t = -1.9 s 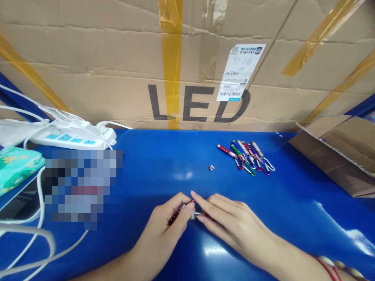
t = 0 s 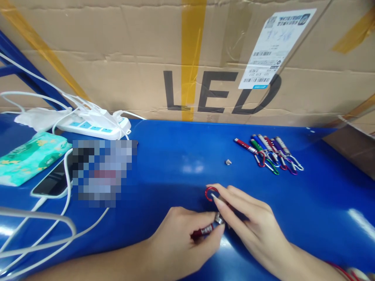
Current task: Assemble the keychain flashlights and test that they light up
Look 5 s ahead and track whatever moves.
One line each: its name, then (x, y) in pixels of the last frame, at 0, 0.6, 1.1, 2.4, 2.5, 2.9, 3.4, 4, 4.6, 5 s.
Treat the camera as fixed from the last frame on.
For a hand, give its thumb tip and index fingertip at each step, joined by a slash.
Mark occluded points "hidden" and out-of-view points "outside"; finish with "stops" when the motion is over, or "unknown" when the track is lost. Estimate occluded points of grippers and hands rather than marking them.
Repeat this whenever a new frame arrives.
red keychain flashlight: (204, 230) (207, 213) (207, 219) (202, 207) (205, 209) (206, 210) (209, 216) (210, 223) (212, 223) (209, 218)
red carabiner clip: (213, 195) (218, 184) stops
silver flashlight end cap: (219, 219) (217, 210) (217, 220) (224, 201) (221, 204) (219, 210) (223, 218) (224, 225) (223, 224) (222, 218)
left hand: (216, 222)/(198, 238) (217, 212)/(217, 224) (218, 220)/(210, 229) (213, 206)/(217, 208) (213, 207)/(217, 210) (211, 209)/(219, 212) (210, 219)/(221, 214) (213, 224)/(217, 229) (211, 222)/(214, 233) (213, 219)/(218, 218)
right hand: (219, 200)/(207, 190) (222, 202)/(214, 202) (214, 214)/(213, 216) (226, 195)/(226, 202) (223, 200)/(224, 206) (218, 210)/(224, 218) (222, 222)/(227, 223) (222, 231)/(229, 232) (216, 231)/(231, 233) (220, 227)/(230, 229)

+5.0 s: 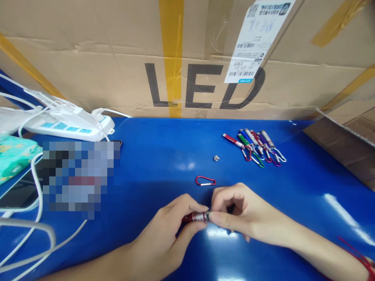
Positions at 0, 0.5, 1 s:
red keychain flashlight: (195, 217) (192, 213) (197, 225)
silver flashlight end cap: (207, 216) (206, 212) (210, 225)
left hand: (199, 218)/(205, 217) (200, 213)/(205, 217) (205, 226)/(209, 230)
right hand: (205, 227)/(216, 226) (214, 212)/(209, 218) (221, 215)/(215, 223)

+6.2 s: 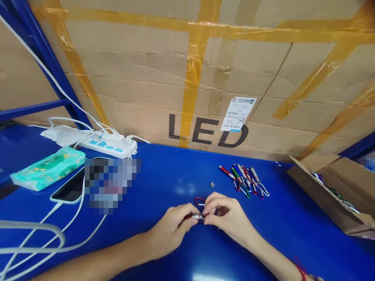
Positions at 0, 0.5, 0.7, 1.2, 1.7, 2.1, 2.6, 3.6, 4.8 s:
red keychain flashlight: (194, 216) (193, 220) (193, 224) (192, 229) (189, 227) (187, 224) (188, 214) (189, 227) (181, 203)
silver flashlight end cap: (202, 217) (201, 220) (201, 224) (202, 230) (199, 226) (197, 222) (199, 209) (202, 228) (191, 204)
left hand: (196, 218)/(199, 226) (194, 221)/(195, 229) (195, 225)/(196, 232) (195, 229)/(197, 236) (194, 227)/(190, 237) (198, 221)/(197, 227) (196, 212)/(197, 214) (199, 232)/(197, 235) (186, 204)/(192, 205)
right hand: (199, 221)/(203, 217) (198, 221)/(203, 221) (198, 229)/(202, 225) (200, 240)/(205, 234) (198, 234)/(203, 231) (197, 225)/(201, 223) (203, 210)/(203, 205) (201, 230)/(209, 238) (198, 204)/(195, 203)

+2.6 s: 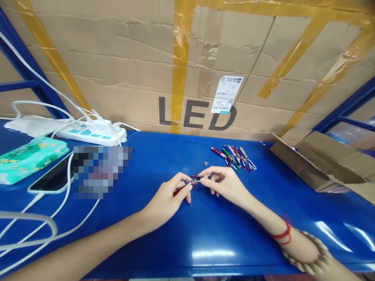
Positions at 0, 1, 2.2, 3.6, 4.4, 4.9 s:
red keychain flashlight: (183, 187) (185, 204) (181, 185) (183, 196) (176, 186) (176, 187)
red carabiner clip: (195, 178) (195, 178) (195, 178) (195, 178) (192, 192) (185, 185)
silver flashlight end cap: (194, 182) (198, 196) (186, 178) (188, 182) (177, 174) (177, 177)
left hand: (192, 184)/(192, 187) (195, 201)/(194, 204) (181, 178)/(187, 180) (183, 187)/(184, 190) (182, 181)/(176, 186) (181, 179)/(173, 188)
right hand: (198, 181)/(197, 179) (197, 196)/(205, 205) (193, 176)/(190, 176) (185, 179)/(190, 184) (189, 190)/(193, 190) (186, 179)/(184, 181)

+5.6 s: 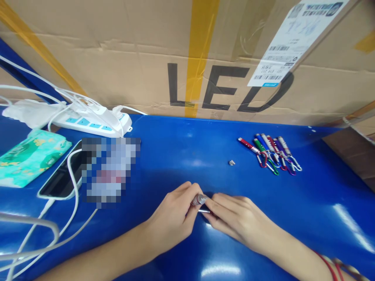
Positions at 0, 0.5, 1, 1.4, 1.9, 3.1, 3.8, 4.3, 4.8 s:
red keychain flashlight: (198, 200) (196, 197) (203, 205) (203, 204) (199, 200) (246, 145) (246, 145) (220, 148) (155, 148)
red carabiner clip: (204, 208) (216, 184) (212, 194) (212, 192) (212, 189) hidden (161, 157) stops
silver flashlight end cap: (202, 199) (199, 192) (209, 201) (208, 199) (204, 193) hidden hidden hidden hidden
bunch of colored keychain flashlights: (267, 153) (267, 153) (267, 153) (267, 153) (267, 153) (267, 153) (267, 153) (239, 150) (167, 145)
silver keychain flashlight: (287, 151) (287, 151) (287, 151) (287, 151) (287, 151) (287, 151) (271, 151) (260, 152) (191, 145)
left hand: (197, 197)/(193, 208) (205, 202)/(193, 206) (207, 202)/(204, 210) (206, 200)/(202, 210) (203, 195)/(199, 207) (194, 184)/(190, 173) (199, 196)/(199, 189) (214, 258)/(237, 267) (183, 251)/(197, 258)
right hand: (207, 213)/(201, 205) (221, 190)/(213, 183) (220, 202)/(210, 188) (218, 198)/(209, 187) (219, 196)/(211, 187) (230, 162)/(229, 155) (280, 135)/(297, 122) (218, 152)/(224, 134) (149, 152)/(164, 132)

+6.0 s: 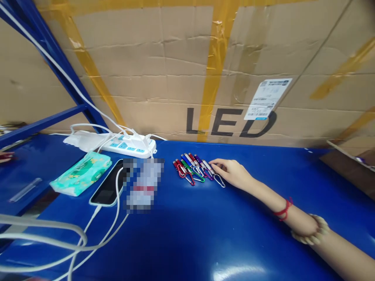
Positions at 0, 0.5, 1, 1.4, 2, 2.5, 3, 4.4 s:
silver keychain flashlight: (212, 170) (213, 170) (213, 170) (216, 170) (222, 173) (212, 205) (216, 209) (218, 216)
right hand: (212, 165)/(209, 165) (248, 167)/(238, 166) (216, 164)/(212, 160) (212, 166)/(212, 167) (216, 170)/(217, 171) (206, 207)/(195, 195) (208, 207)/(197, 203) (210, 215)/(202, 212)

